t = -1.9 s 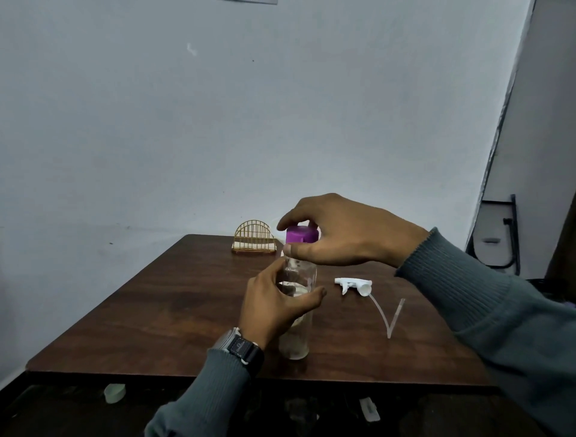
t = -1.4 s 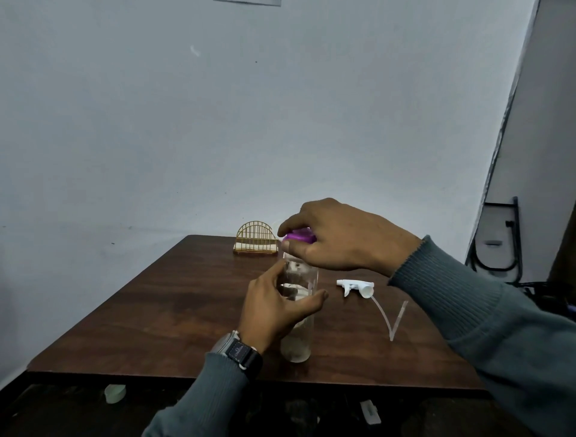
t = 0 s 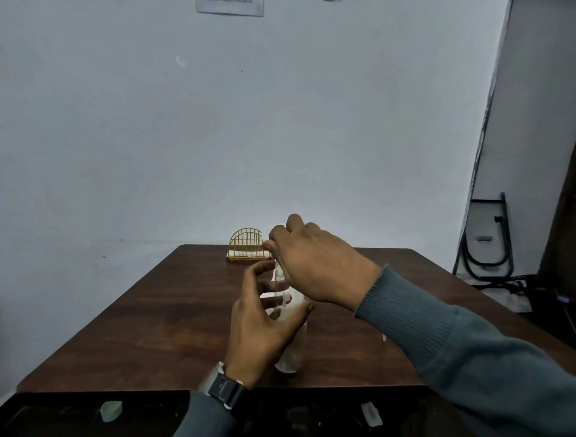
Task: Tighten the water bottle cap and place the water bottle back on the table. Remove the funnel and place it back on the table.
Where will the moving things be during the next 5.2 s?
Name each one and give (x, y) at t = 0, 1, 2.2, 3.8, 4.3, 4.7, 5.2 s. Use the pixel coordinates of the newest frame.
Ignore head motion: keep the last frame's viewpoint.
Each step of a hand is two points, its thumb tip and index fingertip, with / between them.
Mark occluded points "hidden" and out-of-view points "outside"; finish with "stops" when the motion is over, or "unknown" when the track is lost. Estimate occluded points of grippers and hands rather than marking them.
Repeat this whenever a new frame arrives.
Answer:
clear water bottle: (290, 315) (295, 311) (300, 311) (331, 217) (328, 225) (328, 226) (326, 218)
purple bottle cap: hidden (287, 245) (301, 250) (335, 191) (331, 200) stops
left hand: (312, 308)/(278, 264) (309, 322)/(274, 278) (319, 324)/(276, 282) unknown
right hand: (270, 244)/(282, 240) (279, 245)/(269, 229) (291, 276)/(274, 233) (327, 208)/(334, 186) (322, 217)/(332, 195) (321, 217)/(340, 194) (324, 189)/(352, 179)

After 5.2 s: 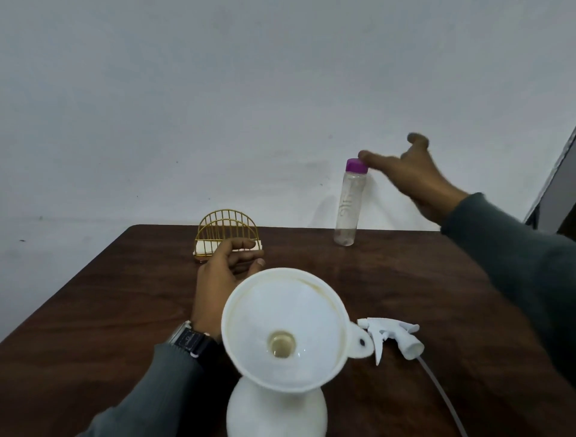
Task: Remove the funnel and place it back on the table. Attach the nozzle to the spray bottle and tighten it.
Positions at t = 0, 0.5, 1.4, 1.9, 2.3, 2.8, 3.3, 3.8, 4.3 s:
white plastic funnel: (284, 333) (284, 333) (308, 290) (335, 318) (333, 271) (380, 223) (374, 236) (379, 242) (379, 242)
left hand: (260, 265)/(254, 250) (257, 301)/(243, 261) (247, 324)/(235, 302) (244, 324)/(234, 300) (249, 287)/(243, 272) (281, 248)/(278, 233) (289, 268)/(287, 248) (277, 272)/(277, 255) (225, 310)/(245, 304)
right hand: (357, 153)/(404, 133) outside/(216, 252) (284, 375)/(275, 187) (328, 406)/(302, 224) (336, 299)/(328, 191) (372, 237)/(397, 215) (364, 246)/(389, 239) (372, 260)/(389, 241) (396, 329)/(400, 304)

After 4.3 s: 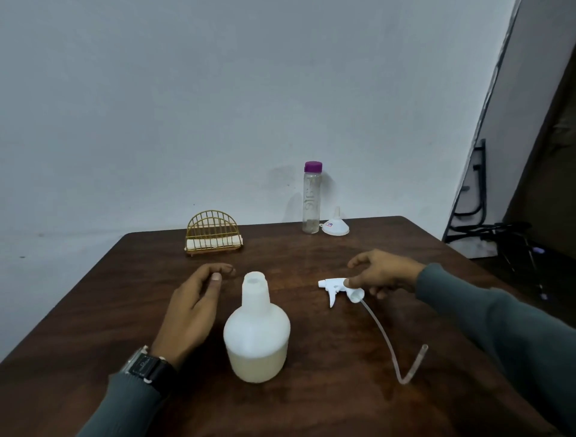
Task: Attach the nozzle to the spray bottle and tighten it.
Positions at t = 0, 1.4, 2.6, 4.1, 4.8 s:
white trigger spray nozzle with tube: (341, 287) (331, 78) (359, 99) (355, 124) (250, 249)
left hand: (216, 274)/(231, 269) (278, 372)/(234, 288) (278, 369)/(235, 288) (276, 369)/(236, 288) (276, 365)/(233, 294)
right hand: (345, 282)/(349, 267) (324, 109)/(334, 102) (338, 132)/(341, 114) (354, 141)/(349, 116) (257, 266)/(255, 236)

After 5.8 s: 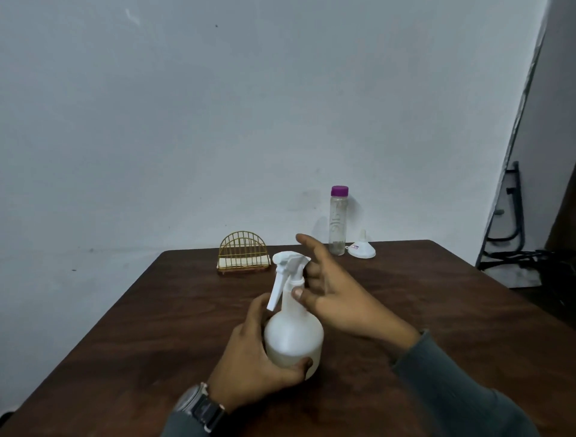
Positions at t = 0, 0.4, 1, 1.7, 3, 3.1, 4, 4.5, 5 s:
white trigger spray nozzle with tube: (291, 268) (295, 252) (293, 251) (292, 252) (309, 262) (308, 262) (307, 260) (310, 260) (319, 265)
translucent white spray bottle: (293, 337) (303, 320) (302, 321) (300, 322) (307, 330) (307, 328) (306, 331) (308, 330) (320, 347)
left hand: (310, 365)/(285, 293) (318, 348)/(298, 287) (321, 348)/(295, 289) (319, 351)/(295, 287) (333, 355)/(288, 292) (337, 339)/(283, 293) (342, 354)/(280, 296) (351, 351)/(282, 289) (332, 373)/(294, 287)
right hand: (288, 293)/(295, 235) (279, 278)/(308, 232) (288, 282)/(303, 237) (298, 286)/(299, 239) (303, 293)/(314, 240) (297, 293)/(315, 241) (293, 291)/(329, 234) (295, 290)/(314, 247) (323, 295)/(305, 252)

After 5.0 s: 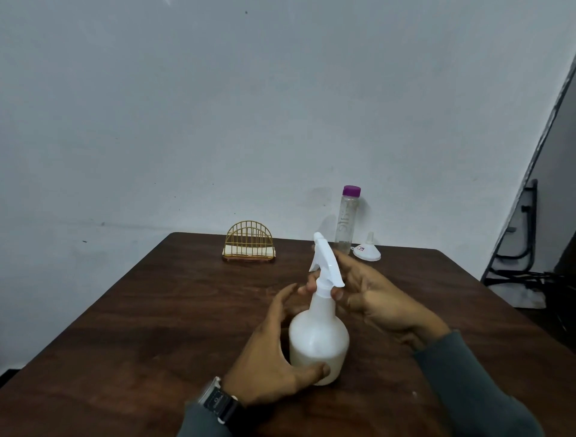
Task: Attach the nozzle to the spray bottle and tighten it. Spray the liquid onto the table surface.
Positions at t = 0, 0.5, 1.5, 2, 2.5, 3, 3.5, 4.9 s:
white trigger spray nozzle with tube: (326, 261) (323, 260) (385, 274) (357, 292) (358, 288) (397, 289) (410, 296) (364, 310)
translucent white spray bottle: (319, 341) (317, 336) (430, 373) (428, 372) (425, 377) (451, 388) (467, 405) (450, 421)
left hand: (328, 368)/(298, 281) (349, 363)/(296, 294) (242, 271)/(250, 272) (250, 290)/(246, 276) (249, 291)/(242, 274) (278, 297)/(271, 280) (278, 281)/(283, 278) (210, 280)/(231, 276)
right hand: (326, 291)/(313, 247) (307, 292)/(304, 267) (370, 308)/(361, 283) (347, 314)/(357, 327) (363, 320)/(347, 316) (383, 310)/(378, 301) (390, 308)/(390, 309) (342, 324)/(329, 301)

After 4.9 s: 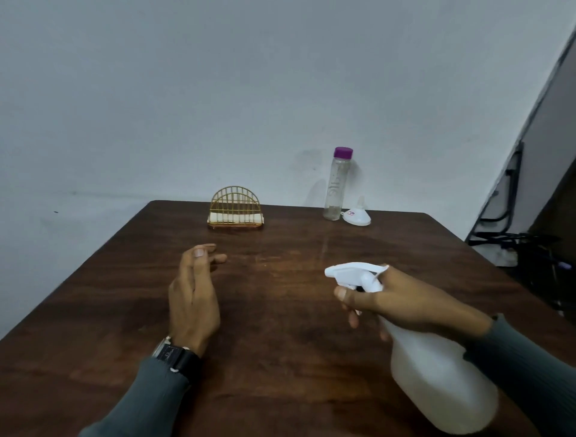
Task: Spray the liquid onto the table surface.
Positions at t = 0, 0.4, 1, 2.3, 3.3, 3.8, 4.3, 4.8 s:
white trigger spray nozzle with tube: (356, 275) (403, 288) (400, 260) (392, 288) (440, 255) (423, 236) (321, 155) (301, 157)
translucent white spray bottle: (440, 377) (503, 398) (467, 363) (485, 400) (416, 339) (396, 314) (310, 207) (294, 199)
left hand: (192, 249)/(216, 244) (203, 250)/(226, 246) (204, 253)/(219, 247) (210, 252)/(226, 246) (224, 250)/(228, 242) (227, 225)/(228, 223) (230, 238)/(226, 230) (231, 236)/(226, 230)
right hand: (334, 289)/(320, 267) (381, 297)/(366, 279) (381, 263)/(377, 259) (370, 293)/(357, 284) (396, 368)/(417, 280) (372, 350)/(389, 289) (293, 216)/(316, 188) (276, 207)/(304, 188)

